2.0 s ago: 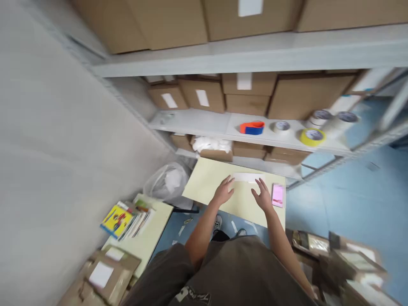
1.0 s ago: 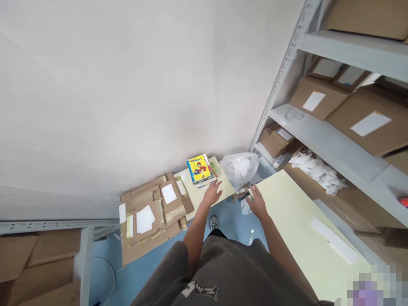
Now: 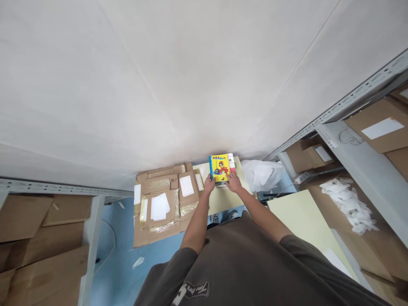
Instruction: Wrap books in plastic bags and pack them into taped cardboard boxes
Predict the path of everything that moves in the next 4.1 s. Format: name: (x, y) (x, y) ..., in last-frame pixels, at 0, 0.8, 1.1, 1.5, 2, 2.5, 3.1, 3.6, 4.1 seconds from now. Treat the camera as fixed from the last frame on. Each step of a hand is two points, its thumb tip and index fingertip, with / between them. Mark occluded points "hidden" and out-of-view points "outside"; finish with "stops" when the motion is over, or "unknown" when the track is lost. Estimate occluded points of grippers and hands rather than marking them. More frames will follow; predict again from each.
yellow picture book with blue spine: (220, 167) (222, 169) (235, 171) (258, 182) (327, 231) (384, 301) (380, 275) (376, 273) (401, 282)
left hand: (218, 177)/(215, 173) (215, 181)/(212, 173) (223, 183)/(222, 170) (242, 192)/(243, 174) (308, 236)/(308, 213) (357, 286)/(359, 269) (382, 292)/(376, 271) (360, 264)/(362, 247) (392, 299)/(402, 278)
right hand: (227, 182)/(225, 173) (230, 180)/(231, 169) (244, 185)/(245, 175) (269, 199)/(268, 186) (340, 263)/(337, 244) outside (374, 295)/(384, 289) outside/(400, 304) (389, 300)/(405, 291)

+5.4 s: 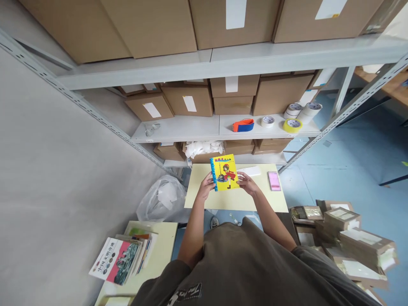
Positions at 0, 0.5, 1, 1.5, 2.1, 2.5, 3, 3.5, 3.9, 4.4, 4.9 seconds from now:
yellow picture book with blue spine: (224, 173) (215, 182) (212, 179) (200, 173) stops
orange and blue tape dispenser: (243, 126) (243, 126) (243, 126) (243, 126) (243, 126) (243, 126) (240, 124) (245, 136) (250, 179) (259, 193) (263, 197)
left hand: (216, 184)/(212, 171) (209, 187)/(207, 180) (209, 184)/(207, 179) (197, 182)/(195, 175) (198, 173)/(198, 166) (223, 157)/(224, 147) (223, 157)/(223, 148) (217, 157)/(218, 150) (216, 173)/(219, 167) (217, 188)/(219, 181) (213, 195)/(212, 187)
right hand: (237, 182)/(236, 173) (222, 188)/(224, 182) (218, 183)/(220, 179) (203, 180)/(205, 179) (216, 171)/(217, 167) (246, 159)/(246, 153) (245, 127)/(242, 122) (248, 141)/(246, 138) (251, 185)/(251, 180) (256, 195)/(257, 194) (242, 181)/(243, 175)

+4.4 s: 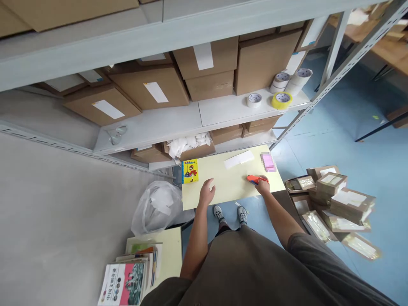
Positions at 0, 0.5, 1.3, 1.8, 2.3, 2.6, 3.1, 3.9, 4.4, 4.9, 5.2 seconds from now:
long translucent plastic wrapping bag: hidden hidden hidden hidden hidden (154, 220) (134, 210) (182, 203) (213, 193) (215, 190) (218, 190)
left hand: (214, 186)/(214, 178) (211, 196)/(209, 187) (163, 227)/(158, 223) (166, 219)/(162, 215) (155, 220)/(158, 218) (154, 226)/(154, 221) (123, 224)/(123, 217) (146, 211)/(149, 212) (182, 195)/(184, 197) (190, 190)/(187, 186) (204, 199)/(204, 189)
right hand: (254, 183)/(255, 181) (238, 174)/(237, 166) (173, 209)/(169, 202) (171, 204)/(170, 200) (152, 219)/(153, 216) (140, 219)/(142, 212) (131, 217)/(128, 205) (210, 203)/(213, 199) (240, 188)/(243, 185) unknown

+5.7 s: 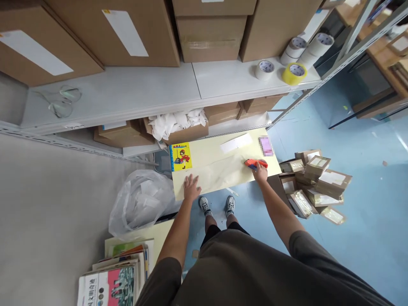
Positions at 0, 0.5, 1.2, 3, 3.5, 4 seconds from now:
yellow picture book with blue spine: (181, 156) (181, 156) (181, 156) (201, 181) (203, 179) (194, 178)
long translucent plastic wrapping bag: (220, 173) (221, 175) (213, 177) (226, 174) (223, 173) (219, 172)
left hand: (199, 188)/(198, 176) (208, 185)/(204, 174) (201, 182)/(193, 173) (197, 192)/(194, 186) unknown
right hand: (254, 169)/(257, 162) (238, 171)/(236, 166) (219, 173)/(221, 165) (208, 183)/(212, 179) (209, 188)/(208, 178) (200, 188)/(199, 179)

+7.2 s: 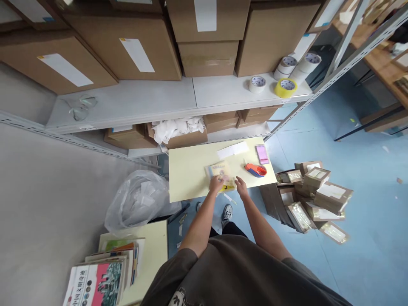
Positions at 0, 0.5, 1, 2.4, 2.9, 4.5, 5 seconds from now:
yellow picture book with blue spine: (221, 177) (207, 177) (180, 161) (185, 167) stops
long translucent plastic wrapping bag: (222, 175) (207, 176) (180, 160) (184, 164) stops
left hand: (223, 180)/(221, 178) (201, 182)/(199, 180) (171, 168)/(173, 166) (176, 217)/(165, 208) outside outside unknown
right hand: (235, 180)/(234, 178) (210, 178)/(211, 178) (179, 165)/(180, 163) (198, 193)/(195, 177) (160, 287)/(143, 278) outside outside

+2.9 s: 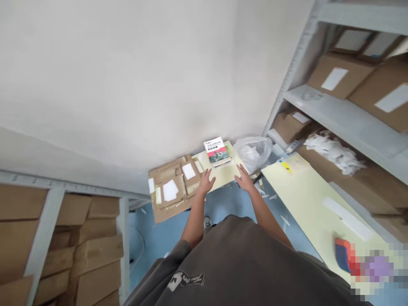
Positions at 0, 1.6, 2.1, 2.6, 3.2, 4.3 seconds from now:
flattened cardboard box with white labels: (170, 191) (156, 191) (165, 202) (156, 207) (187, 172) (306, 169)
left hand: (215, 177)/(212, 169) (141, 206)/(142, 200) unknown
right hand: (235, 176)/(236, 165) (171, 192)/(175, 189) (182, 199)/(184, 199) (174, 201)/(175, 197) (210, 182)/(208, 172) (314, 196)/(316, 195)

